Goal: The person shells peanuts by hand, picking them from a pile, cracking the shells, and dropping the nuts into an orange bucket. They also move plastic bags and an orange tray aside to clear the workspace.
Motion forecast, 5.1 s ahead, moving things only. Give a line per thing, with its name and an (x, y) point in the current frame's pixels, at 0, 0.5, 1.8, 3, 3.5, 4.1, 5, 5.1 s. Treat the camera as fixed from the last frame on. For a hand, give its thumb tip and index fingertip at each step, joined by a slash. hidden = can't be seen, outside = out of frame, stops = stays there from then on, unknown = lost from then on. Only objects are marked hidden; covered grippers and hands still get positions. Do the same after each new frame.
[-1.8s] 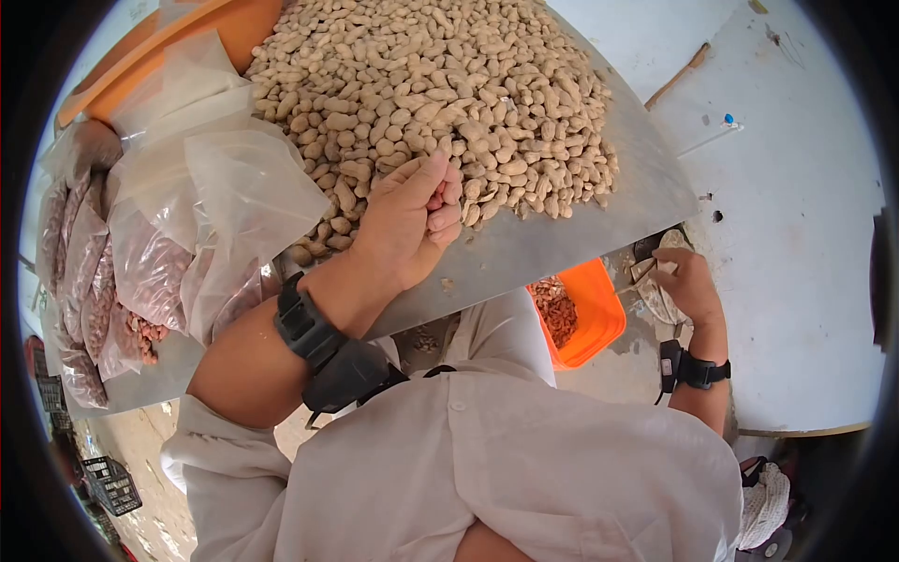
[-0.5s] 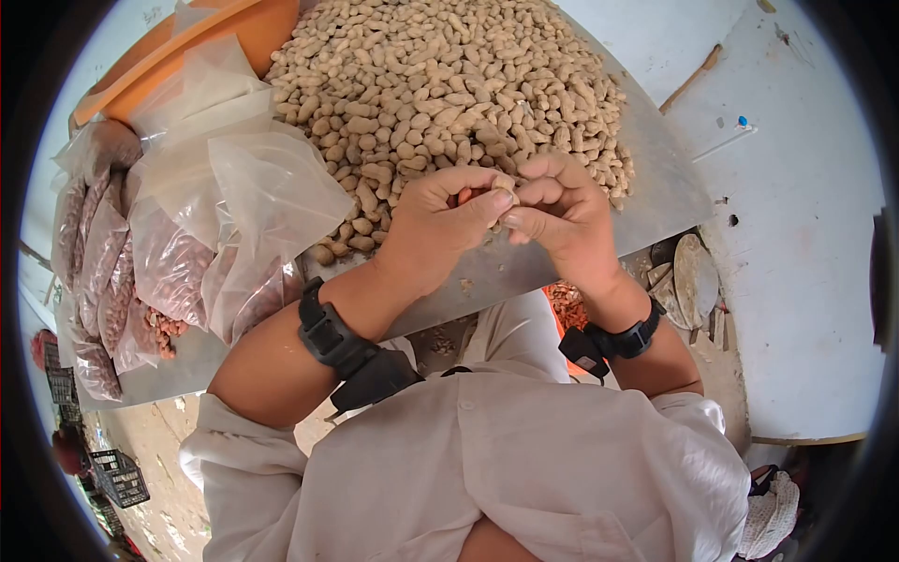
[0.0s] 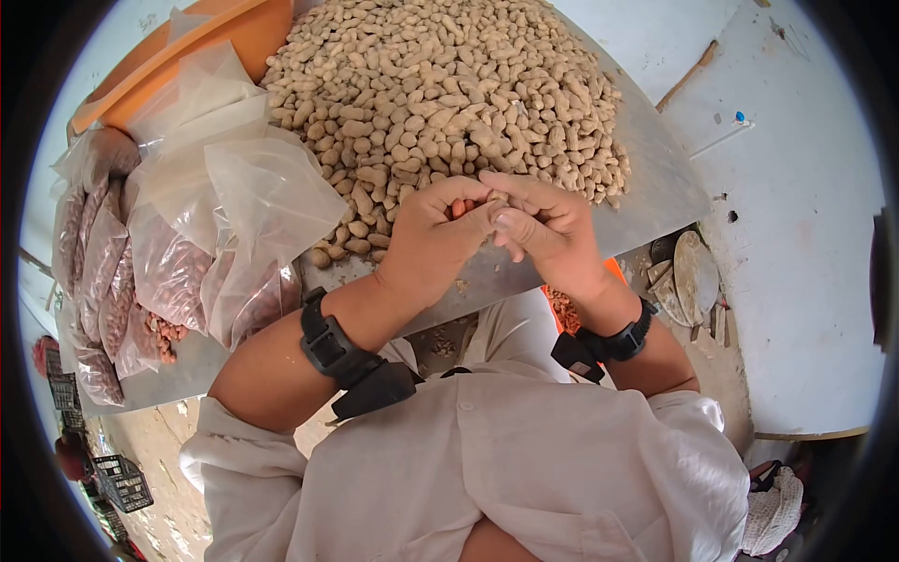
handful of red peanut kernels: (459, 209) (469, 211) (444, 188) (452, 207) (450, 217) (451, 198) stops
tan peanut pod: (497, 202) (504, 209) (510, 190) hidden hidden hidden hidden hidden
left hand: (496, 207)/(505, 204) (505, 218)/(509, 215) (468, 171)/(493, 168) (447, 157)/(471, 179) (458, 169)/(477, 173) (486, 195)/(488, 187) (481, 191)/(479, 187) (480, 191)/(477, 187)
right hand: (499, 216)/(483, 180) (499, 225)/(482, 187) (493, 201)/(495, 179) (647, 224)/(648, 209) (562, 135)/(560, 129) (494, 210)/(485, 195) (504, 183)/(476, 177) (509, 181)/(481, 174)

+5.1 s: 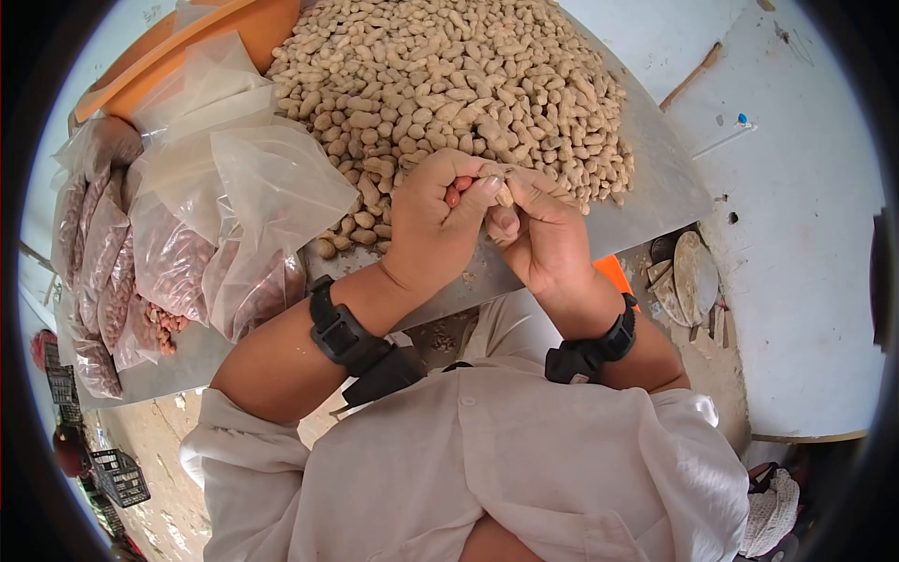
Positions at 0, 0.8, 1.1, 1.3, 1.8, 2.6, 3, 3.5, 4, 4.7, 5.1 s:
handful of red peanut kernels: (458, 190) (453, 181) (465, 193) (461, 190) (459, 189) (434, 179) (461, 194) (450, 206) (454, 193) (445, 209) (452, 195)
tan peanut pod: (497, 184) (485, 163) (486, 173) (487, 168) (495, 170) (479, 159) (478, 150) (461, 138) (457, 131) (415, 143) hidden
left hand: (489, 183)/(486, 179) (492, 179)/(500, 185) (496, 197)/(494, 202) (493, 192)/(494, 199) (495, 191)/(498, 191) (468, 157)/(480, 169) (459, 153)/(474, 174) (455, 150)/(463, 174) (450, 150)/(458, 169) (442, 147)/(446, 184) (441, 149)/(477, 164)
right hand: (518, 173)/(491, 166) (509, 178)/(502, 163) (493, 173)/(489, 177) (495, 164)/(488, 177) (508, 149)/(494, 160) (490, 143)/(476, 152) (486, 148)/(487, 151) (470, 138)/(476, 134) (468, 138)/(466, 134) (429, 144)/(427, 132) (479, 95)/(461, 106)

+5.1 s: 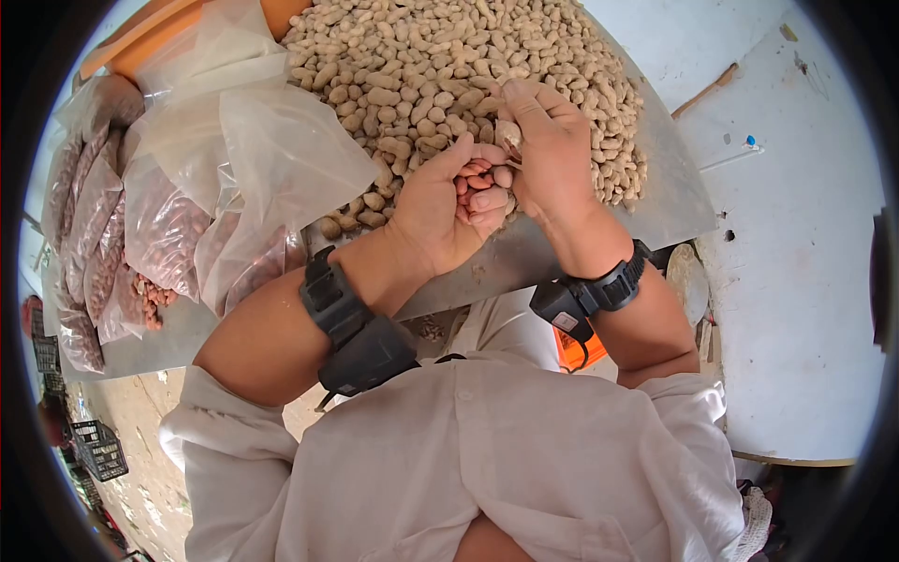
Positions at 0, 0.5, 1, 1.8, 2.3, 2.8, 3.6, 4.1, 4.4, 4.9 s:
handful of red peanut kernels: (473, 184) (465, 171) (456, 157) (458, 160) (453, 156) (467, 190) (482, 188) (496, 175) (547, 198) (426, 150)
tan peanut pod: (507, 135) (508, 136) (500, 137) (502, 147) (500, 136) (490, 145) (508, 144) (536, 151) (581, 196) hidden
left hand: (466, 135)/(503, 155) (497, 150)/(506, 147) (502, 147)/(498, 145) (493, 151)/(500, 148) (482, 144)/(493, 138) (470, 138)/(485, 152) (489, 147)/(494, 164) (525, 167)/(538, 181) (587, 199)/(591, 205) outside
right hand: (514, 85)/(493, 94) (519, 90)/(502, 99) (520, 115)/(509, 124) (515, 149)/(505, 136) (513, 129)/(505, 119) (498, 142)/(495, 125) (522, 139)/(519, 118) (555, 145)/(544, 130) (604, 176)/(584, 161) (658, 288)/(655, 288)

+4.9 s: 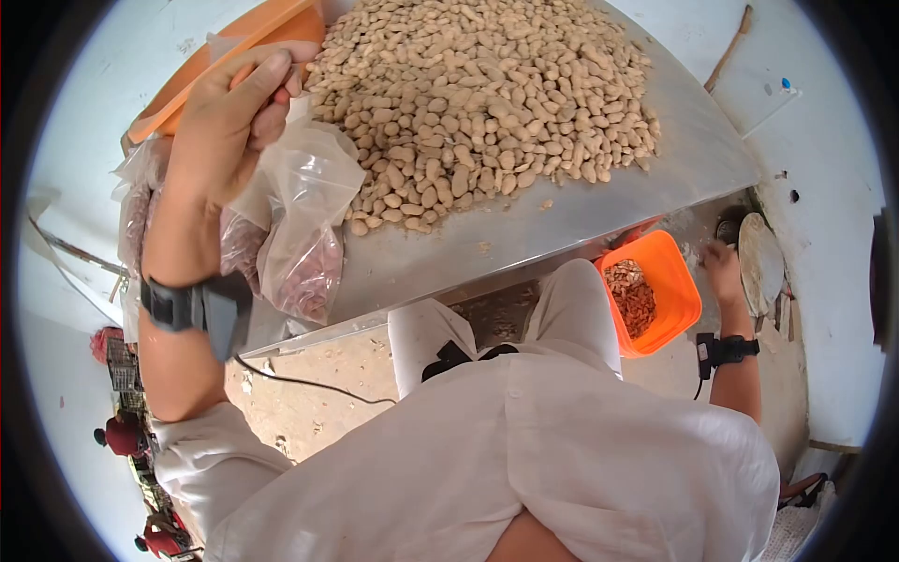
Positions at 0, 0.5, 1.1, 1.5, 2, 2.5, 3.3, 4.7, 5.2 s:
handful of red peanut kernels: (396, 150) (311, 147) hidden hidden hidden hidden hidden hidden hidden
tan peanut pod: hidden hidden hidden hidden hidden hidden (575, 159) (536, 175) (526, 166)
left hand: (282, 59)/(312, 56) (298, 160)/(297, 160) (309, 101)/(326, 84) (530, 215)/(541, 198) (501, 136)/(507, 123) (498, 142)/(505, 126) (523, 167)/(530, 148) (529, 178)/(531, 175) (527, 165)/(530, 173)
right hand: (707, 253)/(704, 254) (686, 292)/(687, 280) (726, 234)/(722, 225) (559, 215)/(552, 204) (567, 217)/(562, 208) (663, 242)/(659, 230) (587, 161)/(581, 153) (526, 190)/(515, 157) (528, 182)/(519, 149)

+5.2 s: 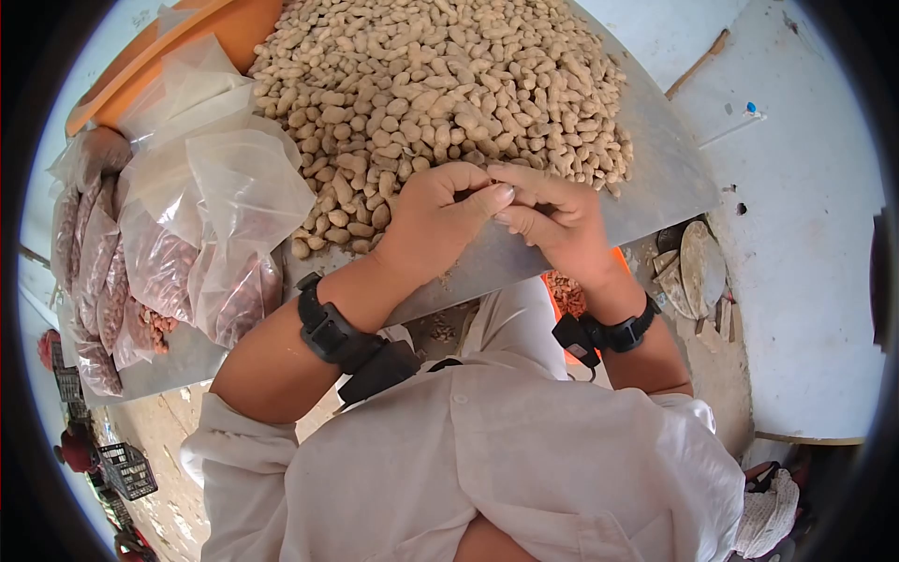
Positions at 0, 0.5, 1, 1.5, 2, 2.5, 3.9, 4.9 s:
tan peanut pod: (503, 195) (516, 182) (488, 174) (480, 197) (570, 164) hidden hidden hidden
tan peanut pod: hidden hidden hidden hidden hidden (553, 192) (515, 195) (504, 197)
left hand: (505, 195)/(505, 202) (481, 167)/(500, 180) (473, 169)/(504, 159) (472, 181)/(503, 178) (466, 173)/(499, 171) (469, 173)/(500, 168) (520, 208)/(531, 203) (500, 186)/(504, 207)
right hand: (504, 214)/(496, 174) (503, 197)/(506, 166) (496, 183)/(493, 170) (496, 199)/(489, 183) (581, 169)/(579, 153) (557, 201)/(562, 187) (510, 201)/(504, 186) (514, 197)/(487, 174)

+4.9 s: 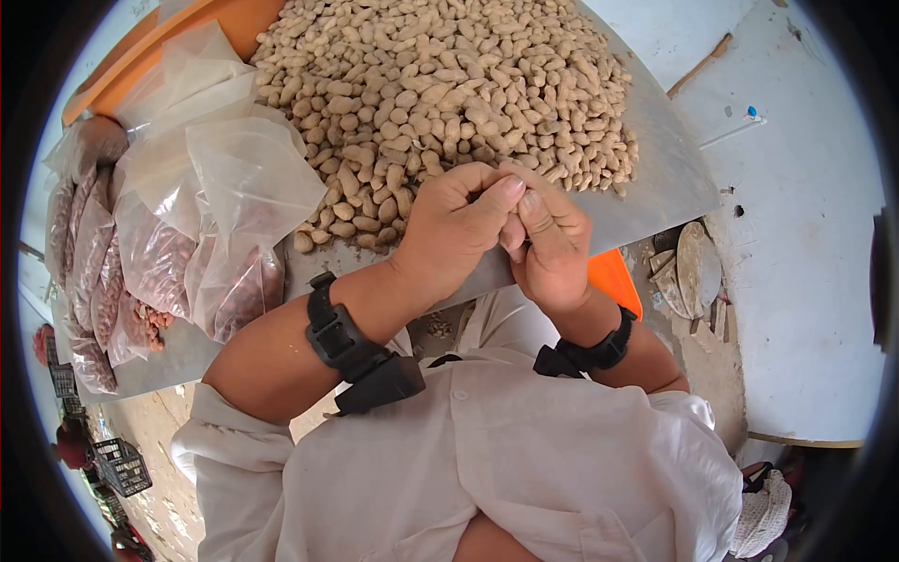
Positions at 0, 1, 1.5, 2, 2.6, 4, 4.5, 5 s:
tan peanut pod: (518, 194) (563, 187) (582, 184) hidden hidden hidden hidden hidden
left hand: (516, 183)/(518, 204) (486, 175)/(510, 196) (469, 158)/(503, 163) (450, 144)/(484, 146) (455, 146)/(494, 152) (517, 198)/(523, 180) (512, 204)/(524, 195) (497, 201)/(510, 196)
right hand: (529, 194)/(501, 170) (509, 218)/(499, 193) (588, 147)/(576, 143) (504, 275)/(513, 259) (555, 186)/(548, 168) (529, 199)/(521, 168) (532, 201)/(526, 168) (517, 205)/(518, 167)

